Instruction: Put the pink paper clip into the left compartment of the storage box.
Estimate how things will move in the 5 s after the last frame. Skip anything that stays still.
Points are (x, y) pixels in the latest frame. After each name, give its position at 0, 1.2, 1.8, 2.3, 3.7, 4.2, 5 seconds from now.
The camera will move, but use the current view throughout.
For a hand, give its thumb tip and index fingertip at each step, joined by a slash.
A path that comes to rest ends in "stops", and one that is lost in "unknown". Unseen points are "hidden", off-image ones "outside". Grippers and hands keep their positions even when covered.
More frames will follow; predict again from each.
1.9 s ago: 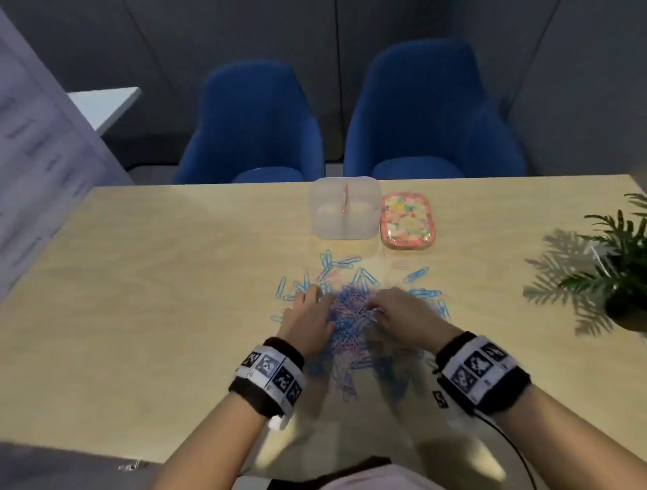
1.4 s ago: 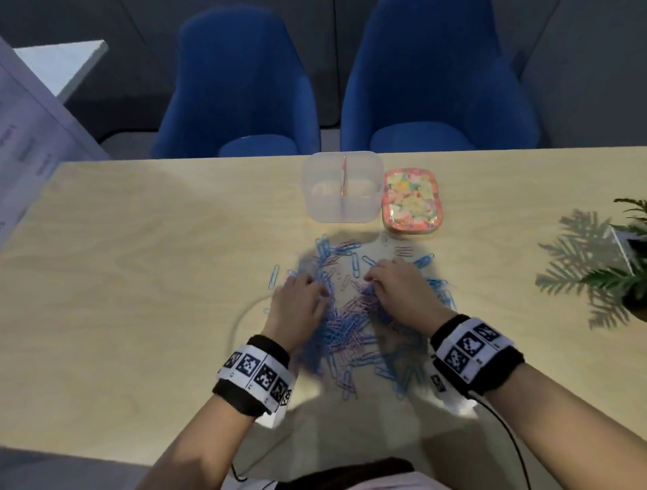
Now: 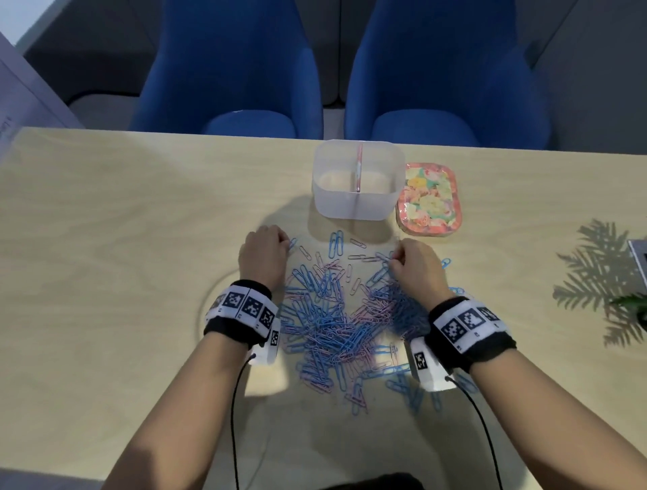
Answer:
left hand: (286, 237)/(285, 241) (315, 288)/(317, 266) (318, 278)/(317, 269) (315, 266)/(311, 266) (310, 274)/(302, 271) (247, 254)/(255, 245) (277, 298)/(277, 297)
right hand: (396, 260)/(394, 264) (352, 278)/(350, 274) (334, 150)/(338, 161) (338, 266)/(333, 265) (324, 268)/(336, 265) (318, 262)/(312, 268) (301, 277)/(309, 280)

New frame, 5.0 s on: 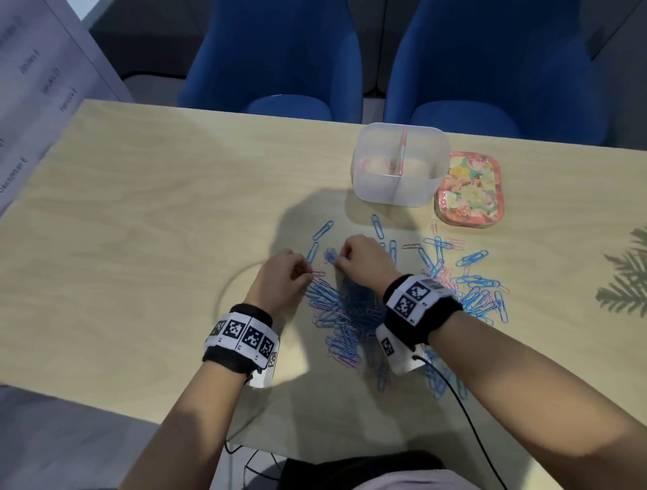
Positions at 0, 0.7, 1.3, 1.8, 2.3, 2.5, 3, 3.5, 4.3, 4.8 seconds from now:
left hand: (311, 274)/(311, 273) (309, 261)/(309, 261) (283, 262)/(279, 282) (291, 296)/(288, 296) (288, 331)/(280, 321) (282, 326)/(280, 320) (315, 279)/(311, 284) (397, 149)/(390, 141) (412, 240)/(409, 239) (438, 215)/(434, 214)
right hand: (335, 256)/(343, 260) (350, 256)/(356, 261) (314, 299)/(323, 296) (319, 303)/(312, 298) (362, 268)/(349, 278) (337, 276)/(349, 280) (374, 159)/(373, 163) (471, 169)/(451, 165) (499, 257)/(499, 249) (469, 267)/(471, 272)

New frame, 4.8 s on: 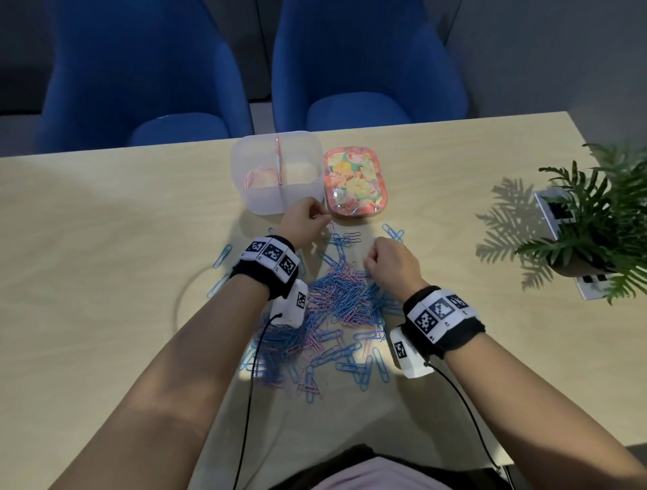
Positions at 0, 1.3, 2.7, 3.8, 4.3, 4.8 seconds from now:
bunch of pink paper clips: hidden hidden hidden (320, 268) (313, 269) (307, 269)
left hand: (329, 214)/(326, 214) (349, 254)/(329, 260) (326, 275)/(319, 274) (334, 240)/(335, 259) (338, 273)/(336, 271) (302, 242)/(319, 255)
right hand: (369, 256)/(373, 259) (370, 257)/(368, 258) (372, 270)/(376, 272) (359, 267)/(367, 274) (407, 261)/(418, 271) (388, 258)/(390, 267)

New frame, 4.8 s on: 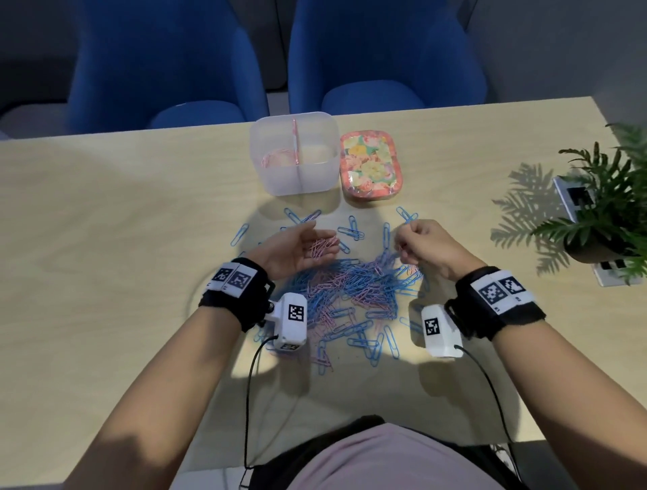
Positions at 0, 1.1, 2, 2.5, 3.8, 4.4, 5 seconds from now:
bunch of pink paper clips: hidden hidden hidden hidden (422, 254) (400, 263) (379, 271)
left hand: (317, 221)/(333, 235) (309, 217)/(308, 214) (274, 160)/(272, 165) (281, 153)/(294, 140) (343, 225)/(348, 225) (365, 263)/(364, 259) (329, 234)/(341, 241)
right hand: (401, 239)/(403, 248) (329, 222)/(332, 224) (301, 128)/(280, 125) (427, 246)/(414, 244) (425, 261)/(430, 257) (391, 268)/(400, 267) (377, 248)/(381, 255)

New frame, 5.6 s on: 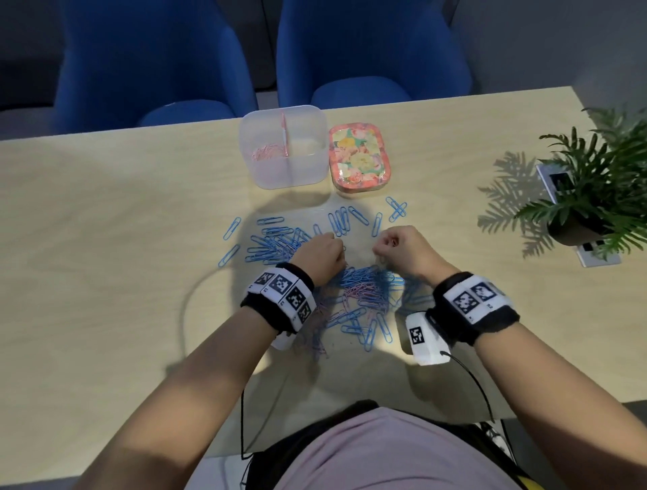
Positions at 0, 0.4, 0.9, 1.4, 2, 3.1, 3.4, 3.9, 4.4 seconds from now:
bunch of pink paper clips: (386, 261) (397, 263) (404, 260) (411, 257) hidden (416, 269) (416, 270) (416, 272) (441, 271)
left hand: (345, 257)/(336, 256) (332, 241)/(340, 242) (355, 258)/(342, 268) (352, 269)/(347, 273) (326, 242)/(327, 250) (334, 250)/(329, 256) (360, 272)/(354, 270) (354, 273)/(351, 268) (360, 266)/(358, 269)
right hand: (376, 250)/(380, 255) (389, 250)/(379, 257) (375, 253)/(374, 252) (392, 269)/(399, 272) (365, 236)/(371, 244) (398, 279)/(405, 286) (407, 265)/(409, 273) (403, 275)/(406, 283) (429, 252)/(427, 262)

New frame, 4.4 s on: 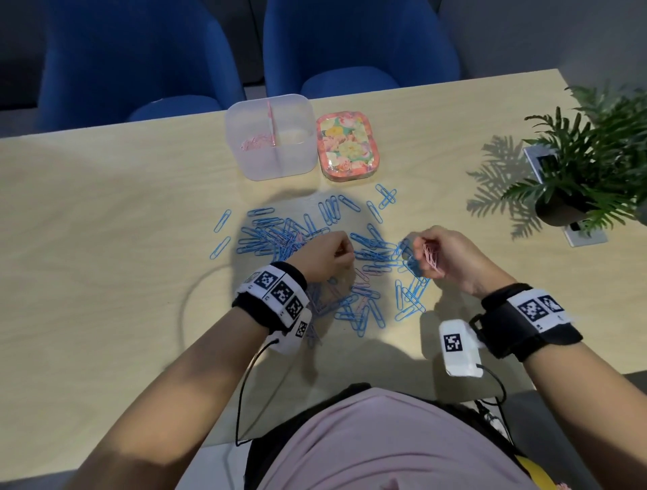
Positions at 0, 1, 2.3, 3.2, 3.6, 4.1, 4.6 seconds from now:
bunch of pink paper clips: (432, 256) (307, 148) (257, 144) stops
left hand: (351, 254)/(350, 256) (316, 252)/(306, 257) (332, 276)/(339, 275) (332, 259)/(321, 274) (332, 296)/(329, 288) (317, 265)/(317, 272) (318, 313)/(319, 306)
right hand: (418, 237)/(417, 246) (294, 138)/(282, 138) (364, 300)/(368, 289) (367, 285)/(365, 282) (376, 285)/(369, 290) (364, 295)/(370, 297) (365, 282)/(364, 279)

